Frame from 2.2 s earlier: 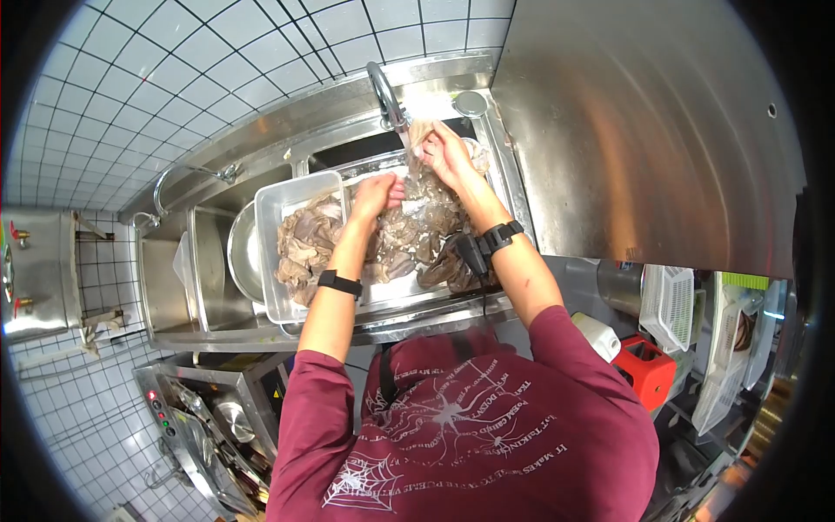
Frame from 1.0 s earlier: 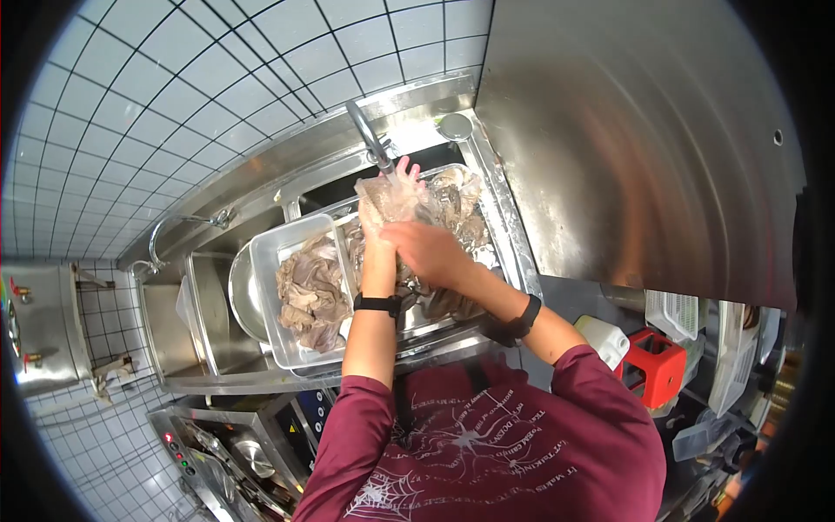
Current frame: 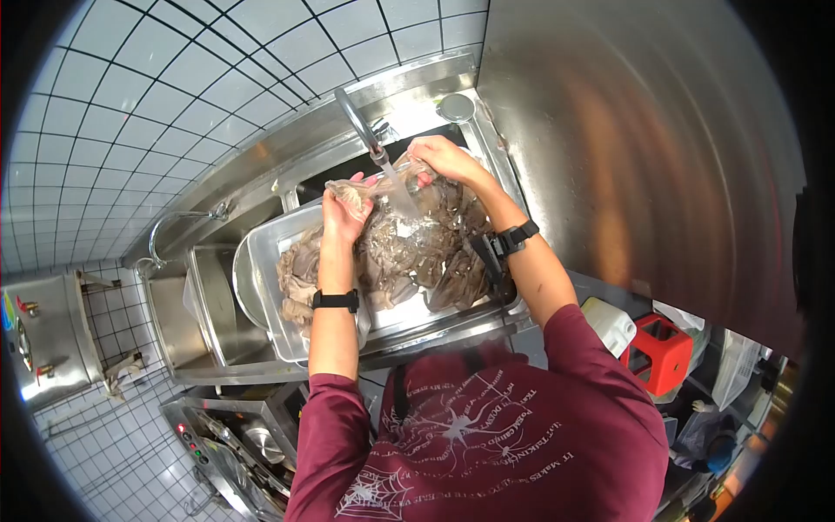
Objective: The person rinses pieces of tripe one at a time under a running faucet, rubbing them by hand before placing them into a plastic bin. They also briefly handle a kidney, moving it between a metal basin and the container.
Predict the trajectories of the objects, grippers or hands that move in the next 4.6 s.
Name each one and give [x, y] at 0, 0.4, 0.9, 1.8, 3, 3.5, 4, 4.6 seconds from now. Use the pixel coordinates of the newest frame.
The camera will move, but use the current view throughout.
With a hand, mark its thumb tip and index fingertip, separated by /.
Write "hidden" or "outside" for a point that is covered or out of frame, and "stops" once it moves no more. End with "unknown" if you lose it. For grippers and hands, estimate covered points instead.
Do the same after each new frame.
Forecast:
pale thin tripe piece: [372, 188] [356, 183] [363, 183] [404, 194] [301, 317] hidden hidden hidden
brown tripe sheet: hidden hidden hidden hidden hidden [421, 211] [408, 208] [418, 193]
left hand: [332, 179]/[361, 170] [311, 178]/[341, 166] [316, 183]/[345, 173] [382, 179]/[410, 174] [312, 330]/[294, 312] [415, 225]/[413, 207] [392, 211]/[386, 209] [400, 207]/[391, 212]
right hand: [408, 149]/[411, 164] [402, 152]/[408, 161] [395, 148]/[390, 151] [395, 168]/[386, 150] [428, 202]/[430, 197] [428, 184]/[423, 195] [430, 206]/[421, 197] [427, 163]/[423, 171]

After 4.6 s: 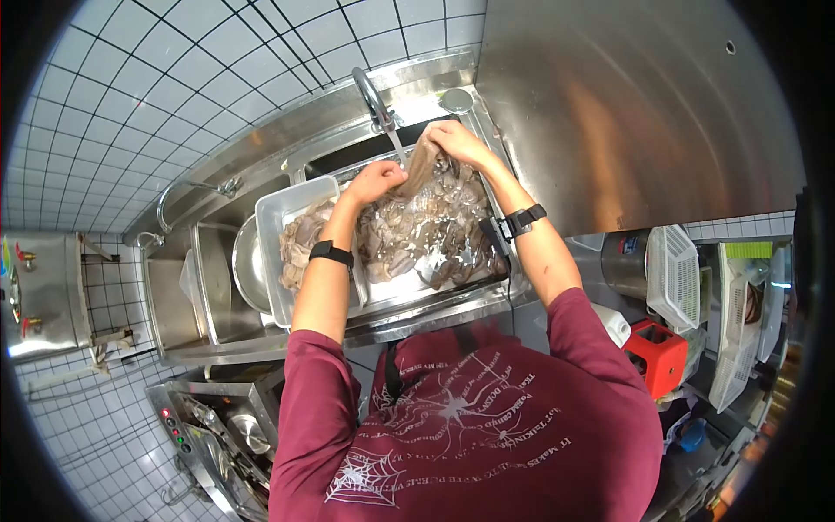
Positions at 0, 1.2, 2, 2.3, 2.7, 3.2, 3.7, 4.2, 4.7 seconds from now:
brown tripe sheet: [420, 163] [413, 144] [371, 153] [382, 158] [419, 141] [419, 146] [402, 182] [386, 192] [331, 231]
left hand: [403, 176]/[394, 181] [375, 158]/[372, 160] [336, 136]/[344, 146] [343, 146]/[349, 147] [394, 148]/[399, 143] [400, 139]/[396, 141] [402, 141]/[416, 136] [382, 174]/[415, 176] [346, 219]/[356, 223]
right hand: [429, 134]/[425, 143] [427, 113]/[424, 119] [411, 138]/[406, 143] [422, 134]/[415, 136] [444, 116]/[438, 117] [430, 136]/[426, 138] [413, 234]/[411, 227] [424, 211]/[414, 195] [443, 203]/[438, 194]

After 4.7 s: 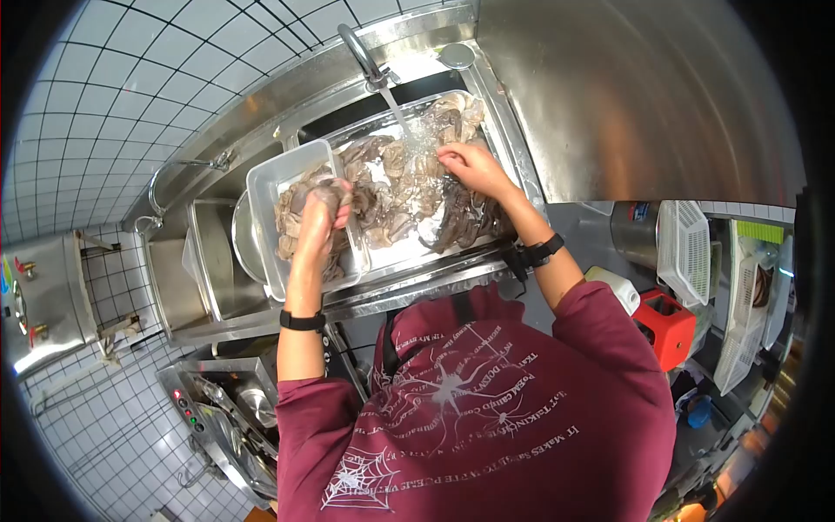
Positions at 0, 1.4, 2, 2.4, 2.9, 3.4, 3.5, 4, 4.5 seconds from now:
beige tripe sheet: hidden [405, 139] [395, 111] [376, 96] [390, 97] [400, 105] [403, 102] [385, 100] [391, 107]
left hand: [337, 185]/[348, 189] [394, 130]/[391, 131] [370, 100]/[368, 101] [355, 91]/[361, 99] [373, 91]/[387, 79] [357, 124]/[370, 108] [364, 115]/[381, 100] [355, 93]/[376, 76] [345, 105]/[362, 87]
right hand: [443, 164]/[438, 153] [422, 147]/[427, 142] [411, 98]/[421, 94] [402, 93]/[406, 86] [395, 128]/[387, 116] [350, 111]/[345, 106] [344, 120]/[339, 108] [433, 108]/[430, 103] [429, 97]/[428, 104]

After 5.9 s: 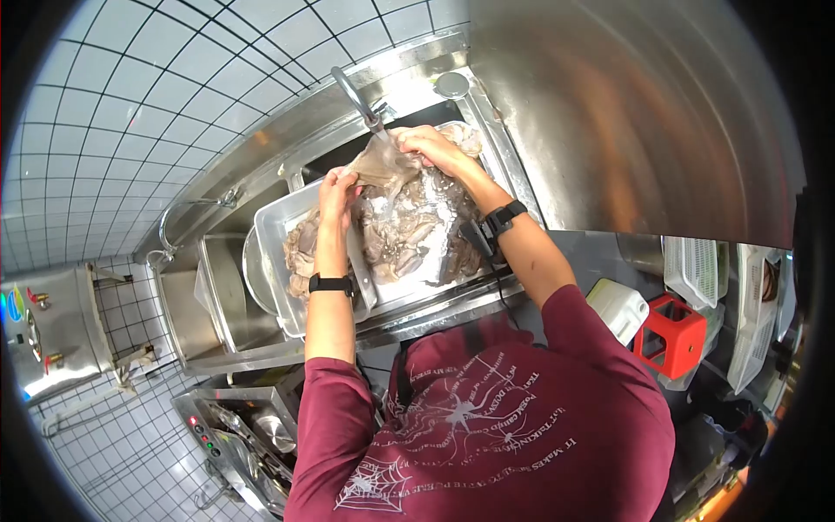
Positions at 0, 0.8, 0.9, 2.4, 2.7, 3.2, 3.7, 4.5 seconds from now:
beige tripe sheet: [382, 163] [382, 187] [390, 195] hidden hidden hidden hidden hidden
long tan tripe piece: hidden hidden hidden hidden hidden [405, 181] [395, 155] [372, 148]
left hand: [355, 172]/[351, 170] [365, 181]/[383, 161] [365, 191]/[374, 167] [287, 239]/[272, 235] [377, 221]/[370, 205] [392, 183]/[391, 178] [369, 141]/[374, 150] [339, 132]/[347, 139]
right hand: [403, 142]/[400, 149] [408, 187]/[413, 190] [420, 203]/[427, 201] [424, 228]/[419, 224] [411, 204]/[413, 205] [416, 172]/[418, 167] [399, 134]/[401, 131] [396, 131]/[391, 135]

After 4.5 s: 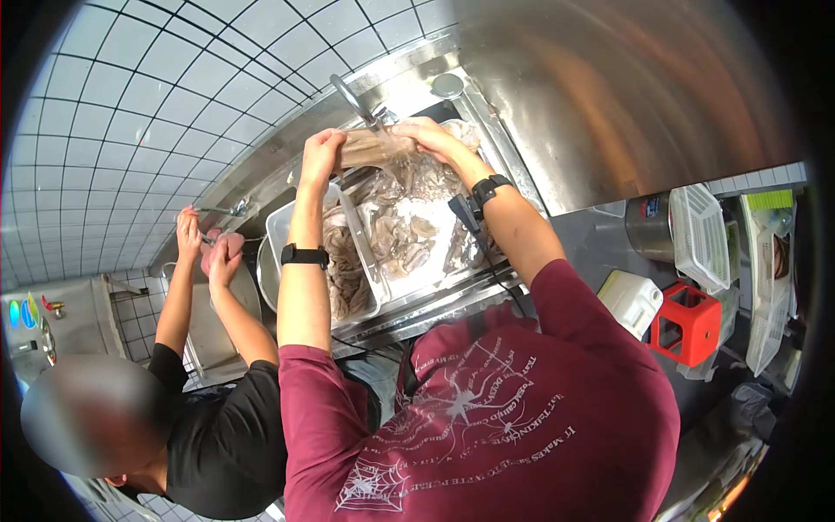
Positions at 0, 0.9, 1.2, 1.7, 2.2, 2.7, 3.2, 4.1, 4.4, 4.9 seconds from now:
long tan tripe piece: [373, 147] [378, 136] [382, 149] [384, 141] [382, 148] [380, 149] [366, 159] [408, 224] [416, 241] [307, 261]
left hand: [341, 134]/[349, 140] [334, 135]/[335, 137] [361, 132]/[364, 137] [370, 114]/[382, 111] [343, 128]/[363, 105] [337, 146]/[328, 127] [320, 159]/[316, 144] [399, 199]/[408, 209] [409, 212]/[415, 230] [321, 255]/[302, 251]
right hand: [395, 130]/[391, 135] [403, 113]/[403, 121] [393, 140]/[387, 139] [410, 192]/[397, 185] [399, 166]/[393, 157] [415, 150]/[409, 146] [401, 142]/[407, 151] [435, 237]/[422, 230] [445, 190]/[434, 183] [404, 182]/[406, 181]

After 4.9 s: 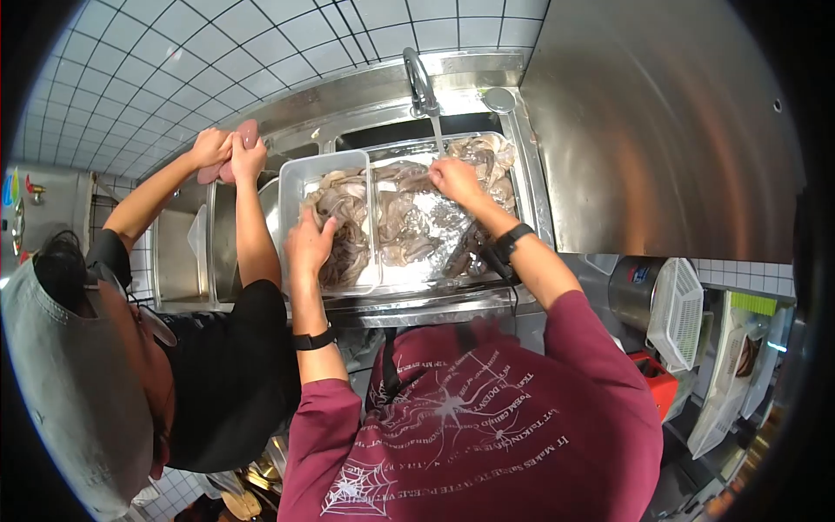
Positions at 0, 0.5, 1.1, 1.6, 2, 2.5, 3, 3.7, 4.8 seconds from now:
small grey-brown tripe piece: hidden [446, 157] [439, 138] [440, 130] [434, 142] [450, 163] [440, 145] [427, 138] [431, 138]
left hand: [335, 218]/[314, 208] [439, 154]/[441, 143] [431, 141]/[418, 134] [428, 131]/[416, 131] [411, 132]/[410, 132] [390, 146]/[388, 148] [433, 156]/[427, 151] [427, 145]/[417, 142] [414, 124]/[420, 139]
right hand: [435, 174]/[436, 174] [446, 144]/[444, 143] [454, 149]/[453, 138] [459, 137]/[462, 129] [453, 135]/[452, 139] [451, 176]/[436, 156] [441, 128]/[438, 132] [442, 133]/[444, 138] [446, 118]/[442, 122]

